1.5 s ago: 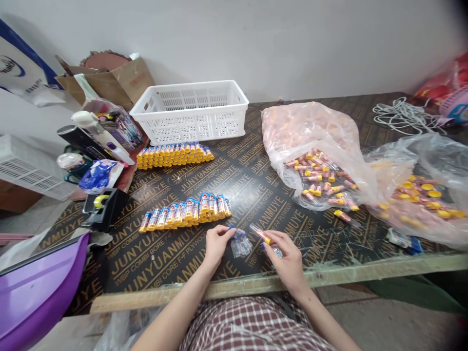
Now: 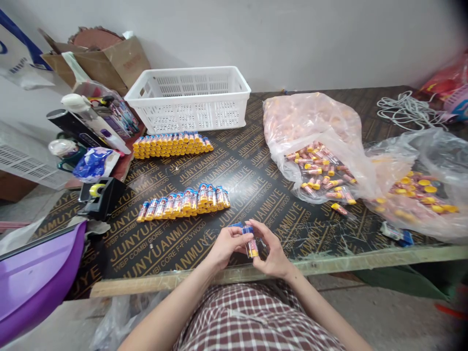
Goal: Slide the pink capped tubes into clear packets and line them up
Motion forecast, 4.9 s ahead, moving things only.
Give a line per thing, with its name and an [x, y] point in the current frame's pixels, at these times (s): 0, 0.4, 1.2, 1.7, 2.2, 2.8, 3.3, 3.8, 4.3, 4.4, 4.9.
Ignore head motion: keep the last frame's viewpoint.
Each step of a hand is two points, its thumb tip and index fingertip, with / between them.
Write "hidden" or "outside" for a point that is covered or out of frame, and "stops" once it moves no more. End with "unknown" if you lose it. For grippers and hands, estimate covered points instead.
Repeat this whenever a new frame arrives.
pink tube with yellow cap: [252, 246] [197, 214] hidden hidden hidden hidden hidden hidden hidden hidden hidden
clear packet with blue header: [250, 241] [196, 211] hidden hidden hidden hidden hidden hidden hidden hidden hidden
pink tube with yellow cap: [339, 209] [320, 210] [288, 213] [261, 225] [252, 234] [249, 246] [249, 249] [202, 232] [160, 206] hidden hidden
clear packet with blue header: hidden [237, 234] [238, 231] [237, 227] [232, 224] [247, 242] [248, 244] [204, 228] [163, 204] hidden hidden
pink tube with yellow cap: hidden hidden hidden hidden hidden hidden hidden hidden [306, 198] [312, 202] [289, 217]
left hand: [255, 236]/[252, 237] [204, 206]/[197, 207] [232, 228]/[229, 228] [236, 224]/[231, 220] [225, 214]/[223, 221] [251, 236]/[250, 238] [253, 240]/[251, 241] [209, 223]/[203, 225] [165, 194]/[161, 203] [162, 193]/[160, 201] [235, 226]/[232, 226]
right hand: [255, 256]/[250, 223] [309, 210]/[329, 196] [283, 216]/[284, 201] [265, 232]/[262, 226] [259, 245]/[253, 236] [255, 253]/[250, 223] [256, 258]/[250, 225] [299, 186]/[308, 179] [301, 199]/[304, 198] [303, 204]/[309, 198] [283, 218]/[281, 214]

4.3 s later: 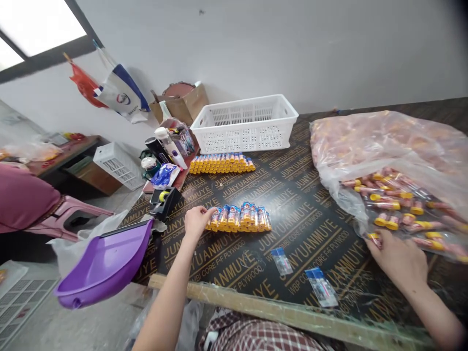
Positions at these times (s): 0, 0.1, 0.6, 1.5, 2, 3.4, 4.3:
pink tube with yellow cap: [375, 238] [387, 245] [351, 259] [304, 262] [294, 265] [216, 225] hidden
clear packet with blue header: [282, 261] [282, 261] [282, 260] [280, 245] [291, 257] [214, 220] hidden
left hand: [213, 207]/[208, 214] [211, 206]/[208, 213] [277, 254]/[273, 253] [272, 235]/[270, 241] [292, 248]/[286, 244] [221, 220]/[215, 219] [195, 218]/[197, 212]
right hand: [366, 238]/[372, 238] [371, 245]/[380, 240] [342, 258]/[339, 252] [317, 285]/[310, 266] [309, 283]/[299, 261] [293, 269]/[301, 235] [257, 235]/[267, 207]

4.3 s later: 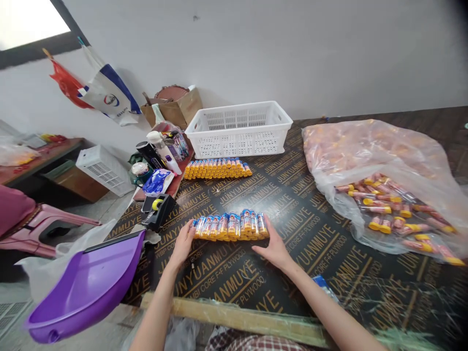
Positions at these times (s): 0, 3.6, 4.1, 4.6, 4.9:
stacked row of packaged tubes: [229, 227] [207, 189] stops
large translucent bag of pink tubes: [380, 175] [386, 167] [379, 169] [374, 165] [374, 165]
bunch of pink tubes with yellow caps: hidden hidden hidden [405, 218] [412, 230]
left hand: [192, 228]/[193, 221] [347, 211]/[330, 192] [339, 196]/[321, 185] [353, 208]/[346, 194] [354, 223]/[349, 210]

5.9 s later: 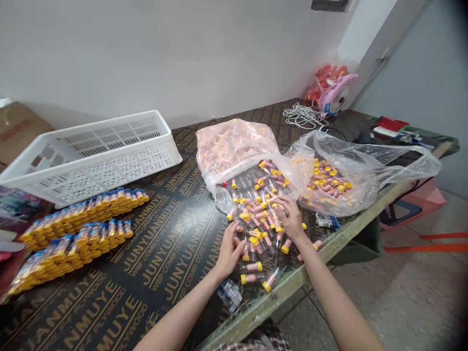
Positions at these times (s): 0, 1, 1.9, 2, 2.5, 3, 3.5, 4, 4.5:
bunch of pink tubes with yellow caps: [260, 229] [237, 247] stops
pink tube with yellow cap: hidden hidden [222, 254] [219, 256] [222, 269] [228, 264] [223, 264] [222, 265] [220, 266]
clear packet with blue header: hidden hidden [191, 292] [189, 292] [202, 308] stops
left hand: [243, 240]/[238, 222] [216, 289]/[219, 293] [196, 292]/[188, 281] [195, 290]/[189, 283] [202, 292]/[201, 284] outside outside outside outside
right hand: [275, 208]/[270, 201] [234, 270]/[227, 265] [221, 265]/[213, 257] [219, 267]/[211, 255] [219, 276]/[219, 265] [226, 274]/[226, 259] [219, 274]/[221, 259] unknown

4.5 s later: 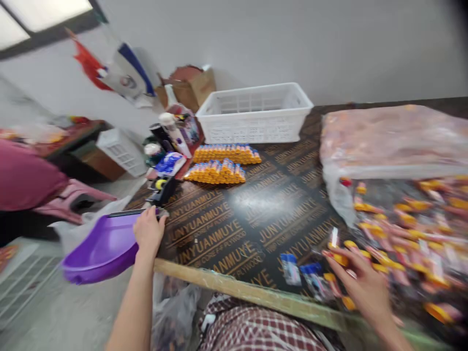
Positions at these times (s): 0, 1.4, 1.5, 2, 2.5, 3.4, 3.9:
purple dustpan: [105, 246] [124, 239] stops
pink tube with yellow cap: [333, 256] [332, 261] [330, 259] [314, 250] [298, 251] [304, 271] [304, 271]
clear packet with blue header: [290, 269] [299, 278] [297, 267] [284, 240] [287, 241] [304, 266] [303, 266]
left hand: [170, 217]/[164, 210] [297, 270]/[296, 269] [292, 258]/[290, 259] [279, 231]/[276, 234] [277, 229]/[275, 232] [311, 263]/[306, 267] [311, 265]/[303, 268]
right hand: [328, 260]/[328, 254] [326, 264]/[327, 254] [326, 262]/[327, 253] [321, 266]/[318, 255] [310, 270]/[303, 255] [308, 284]/[304, 244] [308, 287]/[304, 245]

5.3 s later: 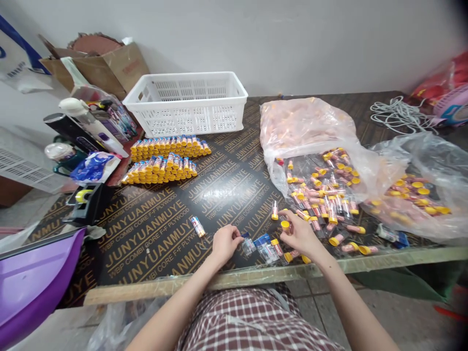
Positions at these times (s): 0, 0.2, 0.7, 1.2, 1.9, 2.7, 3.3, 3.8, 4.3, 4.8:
pink tube with yellow cap: [285, 225] [278, 223] [257, 227] [244, 234] [248, 246] [189, 227] stops
clear packet with blue header: [247, 245] [243, 232] [234, 219] [237, 227] [247, 242] [188, 225] stops
pink tube with yellow cap: hidden hidden hidden hidden hidden [289, 230] [277, 241] [281, 233] [280, 222] [270, 221]
clear packet with blue header: hidden hidden hidden hidden hidden [263, 247] [265, 246] [265, 246] [265, 246] [254, 234]
left hand: [241, 238]/[239, 241] [241, 231]/[235, 229] [228, 212]/[227, 219] [238, 221]/[234, 219] [253, 239]/[251, 240] [199, 220]/[186, 215] [260, 242]/[252, 237] [256, 240]/[255, 241] [254, 240]/[254, 242] [250, 234]/[248, 235]
right hand: [285, 231]/[277, 215] [273, 227]/[271, 219] [264, 238]/[258, 227] [257, 243]/[245, 234] [254, 257]/[246, 226] [277, 229]/[277, 216] [274, 242]/[271, 231] [286, 229]/[280, 223] [284, 226]/[284, 221] [278, 228]/[276, 223]

